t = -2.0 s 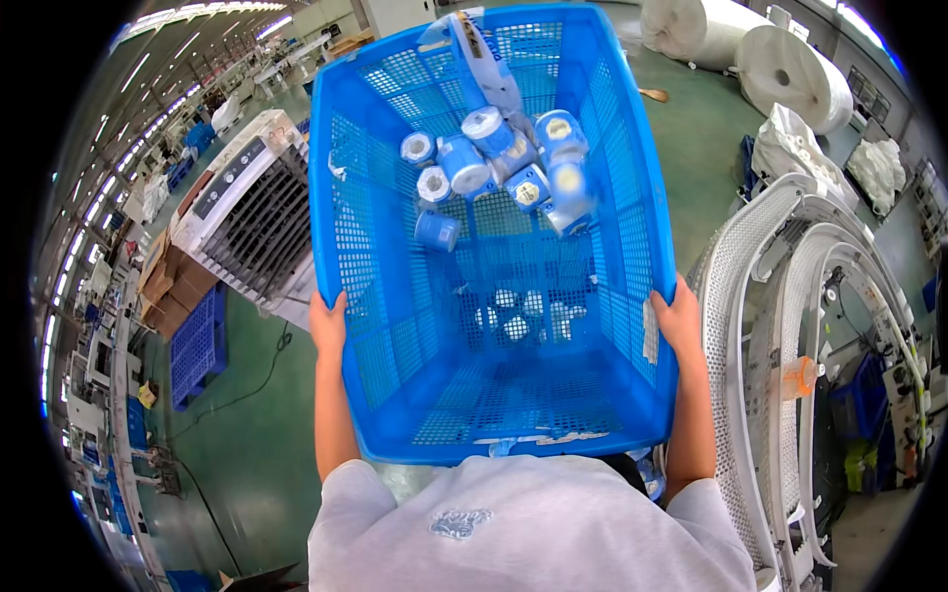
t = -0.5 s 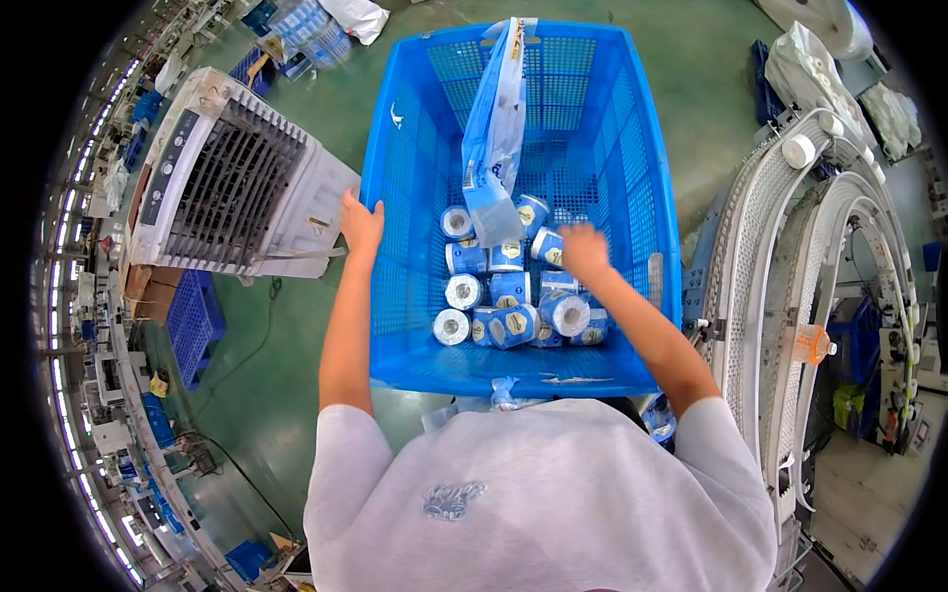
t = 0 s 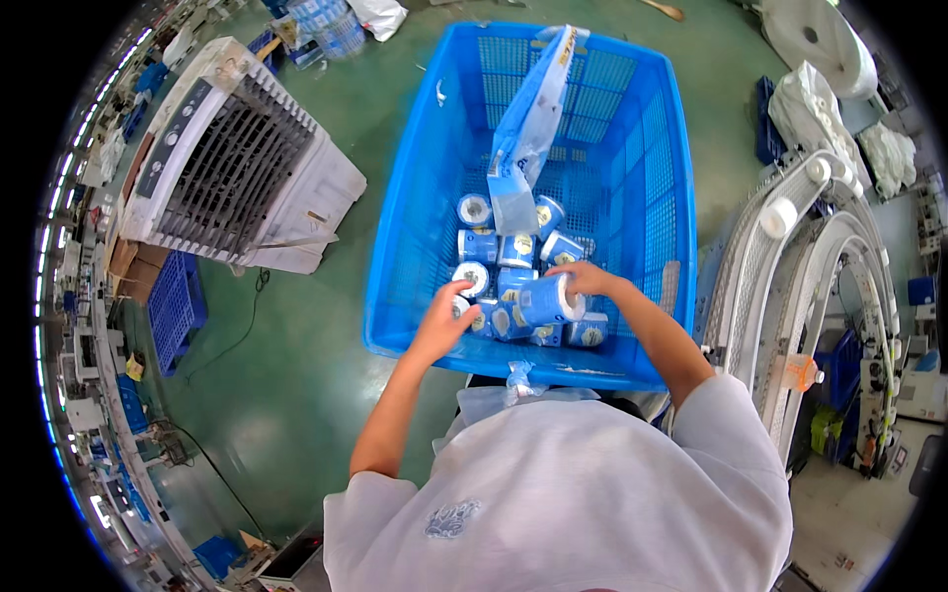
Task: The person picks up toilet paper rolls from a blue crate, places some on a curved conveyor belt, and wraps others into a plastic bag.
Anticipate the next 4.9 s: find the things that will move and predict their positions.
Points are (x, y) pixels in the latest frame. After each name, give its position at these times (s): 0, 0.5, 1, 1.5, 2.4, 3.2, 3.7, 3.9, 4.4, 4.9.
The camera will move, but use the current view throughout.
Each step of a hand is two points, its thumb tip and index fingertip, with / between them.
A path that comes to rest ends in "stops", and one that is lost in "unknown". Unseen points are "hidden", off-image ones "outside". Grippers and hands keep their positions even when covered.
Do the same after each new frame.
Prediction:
toilet paper roll: (550, 299) (599, 310) (623, 303) (596, 310) (615, 311) (730, 339) (736, 330) (734, 349) (732, 427) (732, 427)
toilet paper roll: (511, 321) (511, 321) (511, 321) (511, 321) (511, 321) (511, 321) (511, 321) (511, 321) (514, 321) (578, 318)
blue plastic wrapper: (544, 299) (612, 309) (636, 289) (607, 294) (638, 288) (597, 441) (544, 368) (503, 300) (492, 336) (496, 317)
blue plastic wrapper: (511, 321) (511, 321) (511, 321) (511, 321) (511, 321) (511, 321) (511, 321) (511, 321) (514, 321) (557, 308)
left hand: (474, 308)/(467, 285) (559, 314)/(566, 283) (596, 322)/(582, 282) (558, 344)/(562, 293) (571, 343)/(586, 284) (576, 456)/(584, 445) (553, 340)/(565, 322) (530, 254)/(532, 261) (516, 331)/(494, 299) (539, 326)/(575, 286)
right hand: (569, 295)/(549, 276) (607, 296)/(599, 273) (611, 338)/(639, 302) (609, 350)/(618, 305) (627, 335)/(654, 291) (737, 355)/(717, 332) (741, 343)/(737, 339) (724, 368)/(721, 371) (723, 449)/(735, 445) (628, 354)/(645, 326)

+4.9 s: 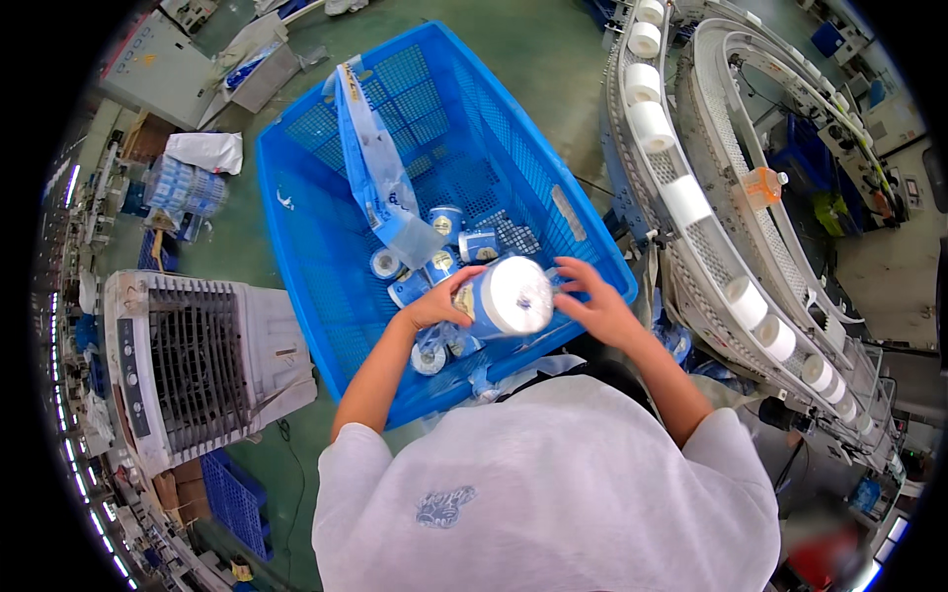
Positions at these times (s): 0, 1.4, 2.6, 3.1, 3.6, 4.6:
toilet paper roll: (505, 297) (512, 273) (533, 246) (516, 290) (521, 406) (527, 267)
blue plastic wrapper: (432, 346) (468, 367) hidden hidden hidden hidden
blue plastic wrapper: (480, 302) (483, 281) (548, 300) (585, 282) (640, 324) hidden
left hand: (473, 329)/(487, 270) (483, 300)/(475, 277) (539, 310)/(505, 279) (467, 301)/(500, 266) (524, 357)/(565, 372) (481, 257)/(515, 248)
right hand: (560, 301)/(562, 265) (562, 294)/(537, 247) (531, 331)/(533, 261) (550, 327)/(553, 275) (678, 301)/(678, 284) (650, 298)/(663, 218)

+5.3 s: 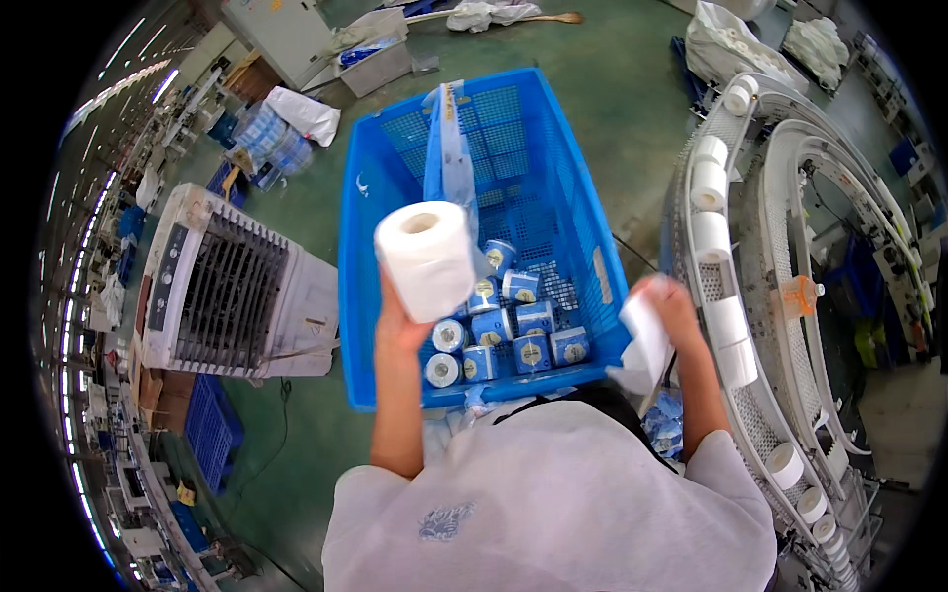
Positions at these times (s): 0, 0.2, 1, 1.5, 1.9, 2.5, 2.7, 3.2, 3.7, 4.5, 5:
toilet paper roll: (427, 259) (432, 288) (528, 294) (583, 289) (583, 287) (553, 299) (550, 297) (553, 294) (569, 285) (550, 288) (559, 296)
torn piece of toilet paper: (641, 346) (683, 221) hidden hidden hidden hidden hidden hidden hidden hidden hidden
left hand: (393, 259)/(422, 245) (393, 287)/(423, 274) (514, 296)/(500, 271) (565, 276)/(526, 238) (573, 316)/(515, 238) (527, 301)/(488, 245) (527, 296)/(496, 240) (533, 308)/(524, 251) (525, 272)/(552, 267) (535, 316)/(549, 302) (545, 349)/(555, 307)
right hand: (642, 291)/(635, 293) (706, 231)/(714, 223) (635, 257)/(637, 239) (616, 311)/(652, 257) (602, 313)/(641, 245) (570, 329)/(597, 251) (568, 324)/(588, 256) (579, 337)/(575, 286) (588, 309)/(582, 271) (583, 329)/(558, 319) (587, 319)/(572, 309)

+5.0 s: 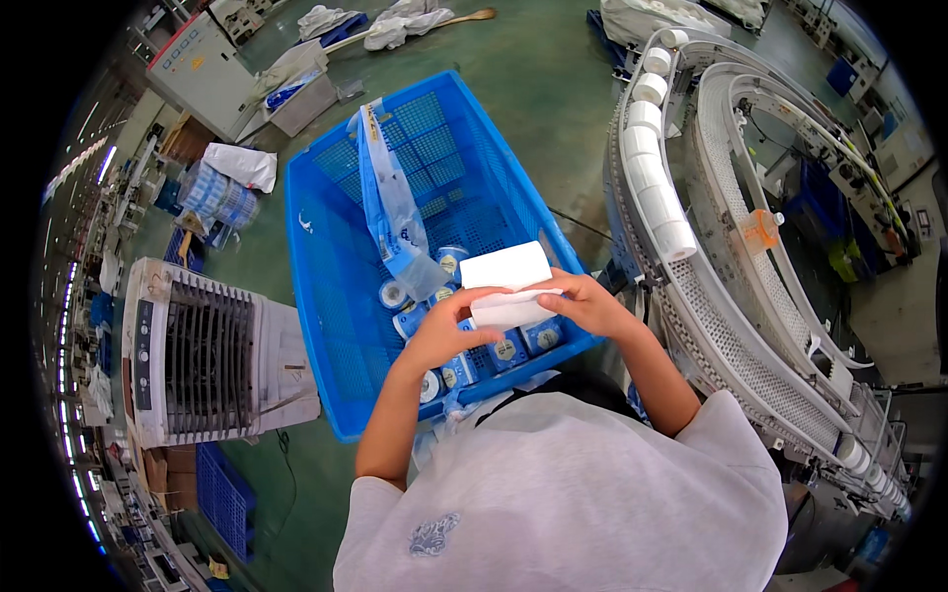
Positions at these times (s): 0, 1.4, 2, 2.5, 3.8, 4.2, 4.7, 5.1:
toilet paper roll: (508, 284) (540, 308) (543, 304) (560, 290) (708, 236) (718, 258) (716, 262) (713, 268)
toilet paper roll with crumpled core: (675, 241) (744, 394) (707, 365) (727, 369) (708, 360) (707, 363) (728, 394) (664, 358)
white toilet paper roll: hidden (818, 351) (818, 351) (818, 345) (812, 331) (809, 327) (823, 315) (701, 308)
left hand: (504, 339)/(507, 296) (512, 296)/(519, 293) (518, 287)/(519, 280) (528, 270)/(535, 264) (702, 229)/(698, 232) (700, 233)/(709, 240) (700, 241)/(708, 248) (705, 240)/(708, 249)
right hand: (541, 301)/(524, 294) (761, 370)/(747, 371) (734, 352)/(729, 347) (740, 349)/(724, 350) (722, 333)/(710, 334) (717, 335)/(709, 335) (728, 369)/(724, 367) (623, 326)/(628, 320)

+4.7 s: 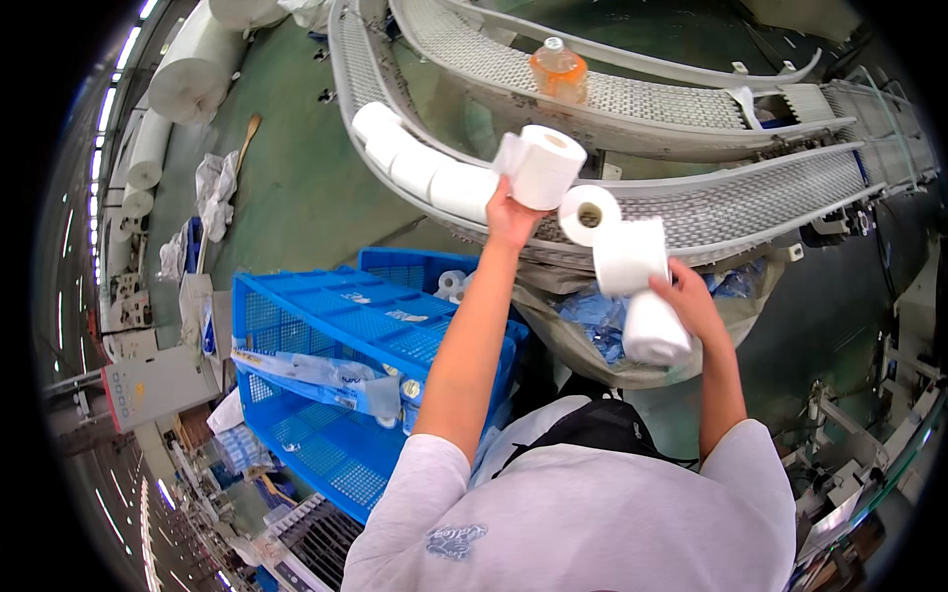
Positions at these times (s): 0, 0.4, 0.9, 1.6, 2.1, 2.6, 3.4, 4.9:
toilet paper roll: (542, 167) (548, 172) (545, 170) (564, 166) (566, 183) (486, 317) (422, 403) (399, 396)
toilet paper roll with crumpled core: (656, 329) (552, 352) (504, 306) hidden hidden hidden hidden hidden
white toilet paper roll: (631, 256) (518, 307) (452, 299) (432, 261) hidden hidden hidden hidden
clear bottle with orange label: (560, 73) (560, 73) (560, 73) (560, 73) (560, 73) (560, 73) (560, 73) (533, 109)
left hand: (500, 175)/(523, 162) (506, 165)/(528, 159) (496, 170)/(517, 160) (511, 171)/(535, 161) (520, 181)/(542, 171) (454, 319)/(467, 308) (375, 427)/(394, 398) (371, 420)/(391, 399)
right hand: (649, 278)/(648, 270) (512, 331)/(521, 308) (432, 316)/(425, 301) (445, 295)/(444, 282) (527, 336)/(524, 328) (499, 346)/(502, 300) (901, 176)/(907, 178) (543, 91)/(557, 55)

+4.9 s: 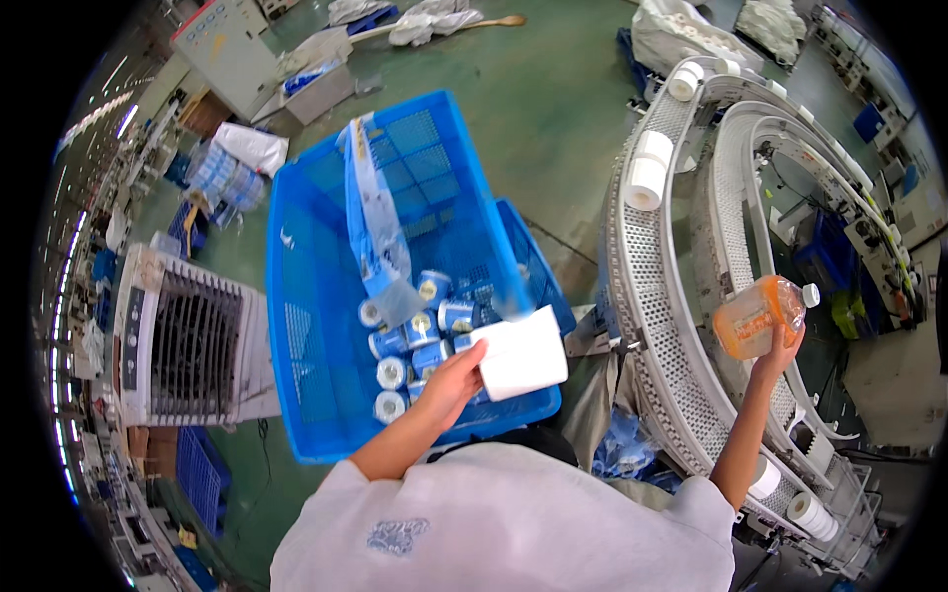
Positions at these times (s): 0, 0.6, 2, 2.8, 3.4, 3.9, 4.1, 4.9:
toilet paper roll: (520, 354) (470, 376) (467, 375) (540, 365) (562, 342) (569, 343) (550, 377) (565, 411)
clear bottle with orange label: (761, 317) (484, 378) (532, 344) (749, 296) (774, 340) (775, 361) stops
left hand: (478, 343)/(498, 344) (445, 378)/(468, 374) (457, 382)/(475, 376) (476, 350)/(524, 371) (544, 367)/(503, 376) (554, 395)/(525, 391) (532, 410)/(505, 396) (536, 446)/(558, 400)
right hand: (777, 319)/(792, 308) (519, 393)/(491, 349) (544, 368)/(518, 327) (750, 297)/(774, 284) (763, 334)/(787, 341) (563, 383)/(619, 318) (567, 399)/(602, 337) (594, 436)/(614, 379)

